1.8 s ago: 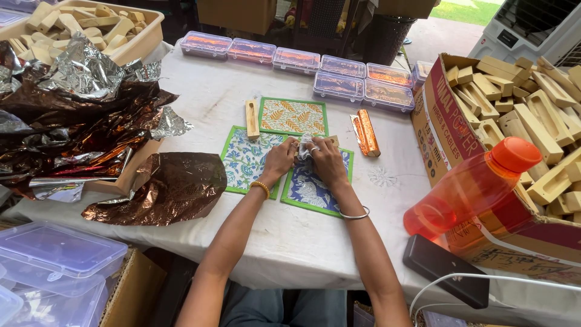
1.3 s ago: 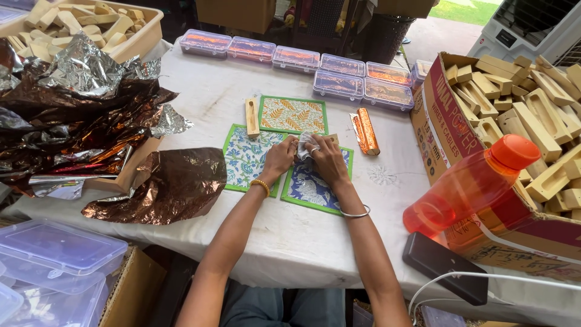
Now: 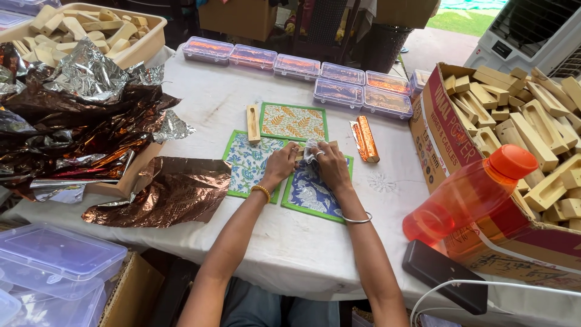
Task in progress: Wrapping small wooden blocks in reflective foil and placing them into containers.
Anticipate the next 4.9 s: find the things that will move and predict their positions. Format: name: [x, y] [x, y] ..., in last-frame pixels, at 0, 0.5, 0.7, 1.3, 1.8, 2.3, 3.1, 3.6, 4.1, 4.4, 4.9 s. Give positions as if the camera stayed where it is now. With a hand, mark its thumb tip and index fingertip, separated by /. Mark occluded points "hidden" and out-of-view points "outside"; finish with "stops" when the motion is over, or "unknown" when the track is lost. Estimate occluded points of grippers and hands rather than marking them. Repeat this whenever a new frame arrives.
white wiping cloth: [312, 150] [311, 151] [312, 151] [312, 150] [312, 151] [312, 149] [311, 148] [322, 147] [330, 148] [307, 152] [306, 152]
right hand: [319, 157]/[313, 149] [320, 157]/[313, 148] [320, 157]/[313, 149] [320, 157]/[314, 148] [321, 157]/[314, 147] [321, 155]/[314, 147] [319, 157]/[314, 147] [327, 151]/[322, 147] [332, 151]/[329, 146] [311, 159]/[306, 152] [309, 160]/[304, 154]

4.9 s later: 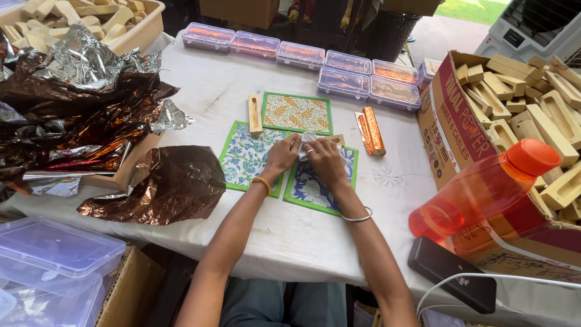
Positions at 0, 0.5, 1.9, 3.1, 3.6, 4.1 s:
white wiping cloth: [308, 144] [308, 144] [328, 142] [318, 143] [331, 138] [306, 138]
left hand: [300, 139]/[300, 136] [300, 139]/[299, 138] [303, 141]/[302, 139] [300, 139]/[301, 142] [308, 149]/[302, 142] [299, 148]/[295, 147]
right hand: [311, 152]/[306, 146] [313, 151]/[307, 145] [334, 151]/[328, 142] [320, 152]/[317, 144] [339, 147]/[332, 137] [309, 153]/[294, 131]

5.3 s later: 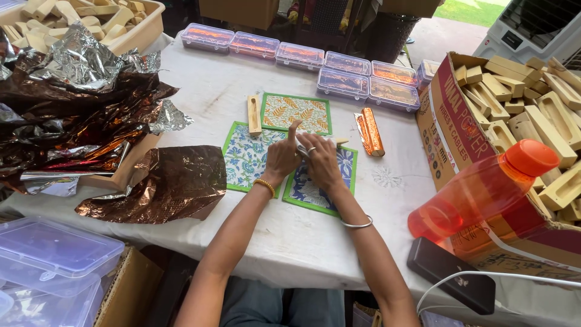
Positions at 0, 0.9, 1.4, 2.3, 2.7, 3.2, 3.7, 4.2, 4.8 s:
grooved wooden block: [321, 144] [319, 144] [315, 146] stops
white wiping cloth: [304, 145] [314, 141] [303, 140] [323, 139] [305, 144] [316, 141] [325, 138] [321, 139] [317, 141]
left hand: [302, 144]/[296, 120] [303, 146]/[302, 124] [298, 140]/[297, 118] [294, 149]/[305, 122] [301, 143]/[302, 119] [303, 150]/[305, 122] [295, 151]/[309, 131] [297, 155]/[302, 122] [294, 146]/[302, 119]
right hand: [304, 154]/[298, 134] [315, 151]/[314, 134] [302, 150]/[303, 133] [325, 144]/[329, 136] [301, 156]/[301, 140] [314, 151]/[316, 137] [329, 146]/[333, 136] [322, 146]/[327, 136] [317, 147]/[322, 138]

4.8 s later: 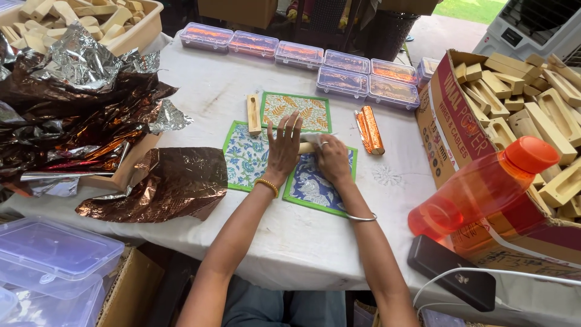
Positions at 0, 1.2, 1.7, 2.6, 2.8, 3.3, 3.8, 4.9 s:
grooved wooden block: [311, 147] [312, 141] [314, 135] [321, 142] [319, 138] [327, 137] [332, 140] [320, 118]
white wiping cloth: [315, 139] [329, 126] [342, 120] [346, 130] [350, 124] [352, 133] [322, 145] [332, 123]
left hand: [292, 144]/[300, 117] [301, 140]/[305, 135] [300, 140]/[304, 132] [300, 143]/[306, 139] [298, 143]/[304, 137] [305, 142]/[308, 138] [312, 151]/[311, 148] [315, 138]/[316, 148]
right hand: [315, 145]/[320, 135] [322, 134]/[328, 120] [341, 132]/[345, 116] [353, 132]/[345, 138] [349, 132]/[344, 136] [356, 135]/[348, 129] [343, 135]/[323, 137] [326, 137]/[324, 132]

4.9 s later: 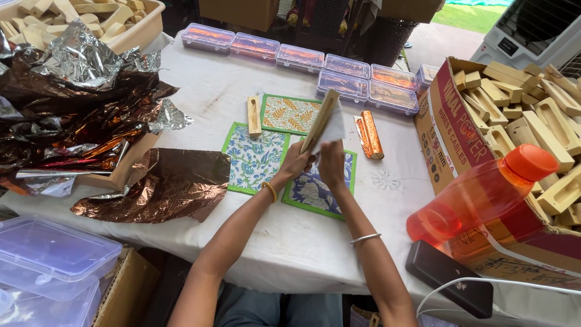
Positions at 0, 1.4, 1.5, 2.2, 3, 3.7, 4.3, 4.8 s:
grooved wooden block: [320, 123] [331, 156] [332, 158] [333, 155] [327, 133] [329, 140] [337, 164] [337, 163]
white wiping cloth: [332, 128] [335, 149] [342, 149] [339, 149] [334, 142] [321, 151] [345, 153] [343, 153]
left hand: [314, 143]/[315, 153] [317, 168]/[312, 166] [318, 169]/[312, 167] [328, 167]/[317, 175] [321, 146]/[316, 164] [316, 153]/[316, 166] [335, 162]/[328, 180] [332, 162]/[328, 179]
right hand: [325, 141]/[323, 137] [345, 136]/[341, 139] [348, 137]/[345, 140] [345, 136]/[344, 137] [362, 133]/[331, 124] [342, 133]/[328, 127] [362, 131]/[356, 136] [357, 135]/[351, 137]

